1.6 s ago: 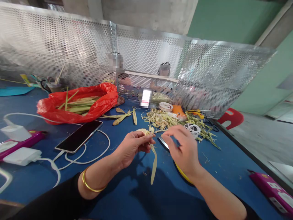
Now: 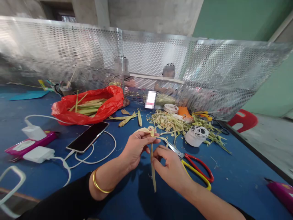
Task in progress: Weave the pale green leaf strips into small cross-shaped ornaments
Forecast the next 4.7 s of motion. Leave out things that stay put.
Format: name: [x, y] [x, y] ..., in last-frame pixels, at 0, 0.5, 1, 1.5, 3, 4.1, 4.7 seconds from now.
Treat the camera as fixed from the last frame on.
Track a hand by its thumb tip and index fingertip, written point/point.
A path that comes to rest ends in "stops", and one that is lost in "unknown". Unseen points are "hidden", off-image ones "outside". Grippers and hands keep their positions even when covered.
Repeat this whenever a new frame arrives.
pale green woven leaf strips: [152, 137] [153, 137] [160, 145] [162, 149] [153, 139] [164, 157] [157, 146]
left hand: [157, 138]/[156, 134] [158, 140]/[157, 134] [166, 146]/[167, 152] [166, 152]/[168, 157] [159, 139]/[156, 138] [169, 167]/[172, 168] [167, 149]/[165, 155]
right hand: [155, 158]/[156, 164] [163, 143]/[162, 137] [164, 138]/[164, 143] [165, 139]/[169, 145] [160, 149]/[165, 156] [161, 143]/[165, 147] [161, 142]/[161, 152]

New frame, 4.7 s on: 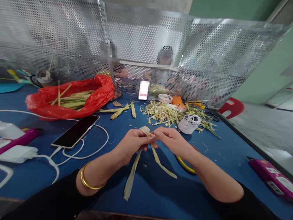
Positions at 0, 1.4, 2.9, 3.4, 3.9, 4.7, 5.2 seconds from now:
pale green woven leaf strips: [149, 136] [155, 147] [148, 130] [147, 129] [147, 129] [149, 130] [151, 134]
left hand: [158, 138]/[157, 144] [162, 149]/[163, 156] [152, 130]/[155, 134] [151, 130]/[154, 129] [152, 130]/[153, 127] [155, 132]/[155, 130] [156, 136]/[155, 133]
right hand: [153, 132]/[153, 142] [153, 137]/[157, 140] [152, 137]/[156, 145] [154, 133]/[158, 139] [148, 141]/[149, 139] [151, 140]/[148, 143] [158, 128]/[155, 132]

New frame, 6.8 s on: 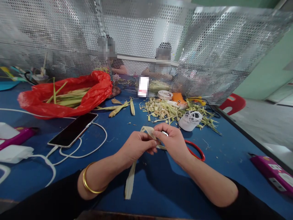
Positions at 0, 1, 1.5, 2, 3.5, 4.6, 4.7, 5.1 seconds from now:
pale green woven leaf strips: [152, 135] [144, 130] [150, 130] [157, 150] [154, 127] [144, 125] [147, 128] [148, 137]
left hand: [161, 143]/[159, 148] [153, 128]/[150, 134] [155, 131]/[156, 132] [164, 150]/[159, 160] [151, 128]/[150, 136] [151, 126]/[151, 131] [155, 135]/[154, 142] [155, 138]/[154, 141]
right hand: [155, 131]/[155, 135] [164, 119]/[161, 122] [155, 126]/[154, 131] [148, 136]/[152, 145] [160, 124]/[158, 130] [156, 130]/[155, 125] [153, 132]/[153, 127] [148, 147]/[144, 148]

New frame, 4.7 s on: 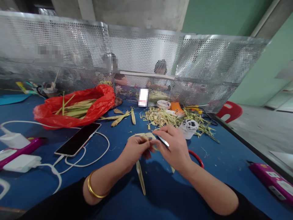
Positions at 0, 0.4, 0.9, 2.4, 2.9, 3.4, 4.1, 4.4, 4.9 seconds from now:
pale green woven leaf strips: [147, 137] [149, 145] [141, 140] [150, 139] [151, 138] [144, 133] [156, 145] [153, 144] [151, 140]
left hand: [155, 143]/[154, 149] [155, 146]/[155, 149] [147, 134]/[147, 136] [153, 138]/[155, 139] [156, 143]/[155, 137] [149, 133]/[147, 133] [160, 145]/[160, 148] [161, 147]/[158, 148] [156, 140]/[154, 141]
right hand: [153, 140]/[153, 135] [149, 154]/[146, 156] [144, 164]/[144, 162] [154, 136]/[159, 142] [154, 136]/[157, 142] [150, 147]/[149, 145] [158, 135]/[154, 139] [156, 137]/[154, 143] [153, 136]/[153, 138]

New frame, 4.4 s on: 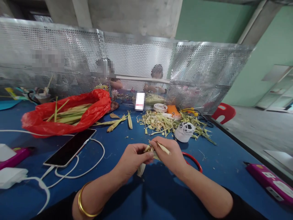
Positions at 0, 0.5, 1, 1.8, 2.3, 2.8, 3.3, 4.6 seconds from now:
pale green woven leaf strips: [150, 150] [148, 146] [142, 142] [148, 140] [145, 142] [142, 138] [137, 136] [140, 140]
left hand: [158, 153]/[155, 154] [152, 145]/[151, 146] [143, 137]/[142, 139] [145, 141]/[146, 144] [145, 140]/[145, 145] [140, 137]/[141, 140] [138, 135]/[137, 137] [145, 141]/[141, 142]
right hand: [152, 142]/[151, 149] [150, 141]/[150, 143] [156, 140]/[151, 142] [160, 135]/[158, 135] [168, 128]/[166, 129] [169, 125]/[168, 126] [163, 129]/[163, 131] [150, 142]/[151, 146]

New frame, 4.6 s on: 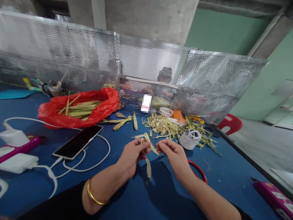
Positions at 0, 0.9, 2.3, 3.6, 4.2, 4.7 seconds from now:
pale green woven leaf strips: [147, 141] [150, 142] [142, 133] [148, 134] stops
scissors with red and yellow handles: hidden hidden [181, 165] [174, 169] [170, 168] [170, 167]
left hand: [152, 143]/[148, 144] [154, 144]/[150, 144] [144, 131]/[142, 130] [154, 133]/[150, 133] [150, 136]/[148, 136] [149, 136]/[148, 136]
right hand: [158, 144]/[158, 149] [153, 147]/[155, 153] [200, 181]/[183, 157] [174, 190]/[175, 159] [175, 185]/[172, 159] [175, 182]/[173, 161]

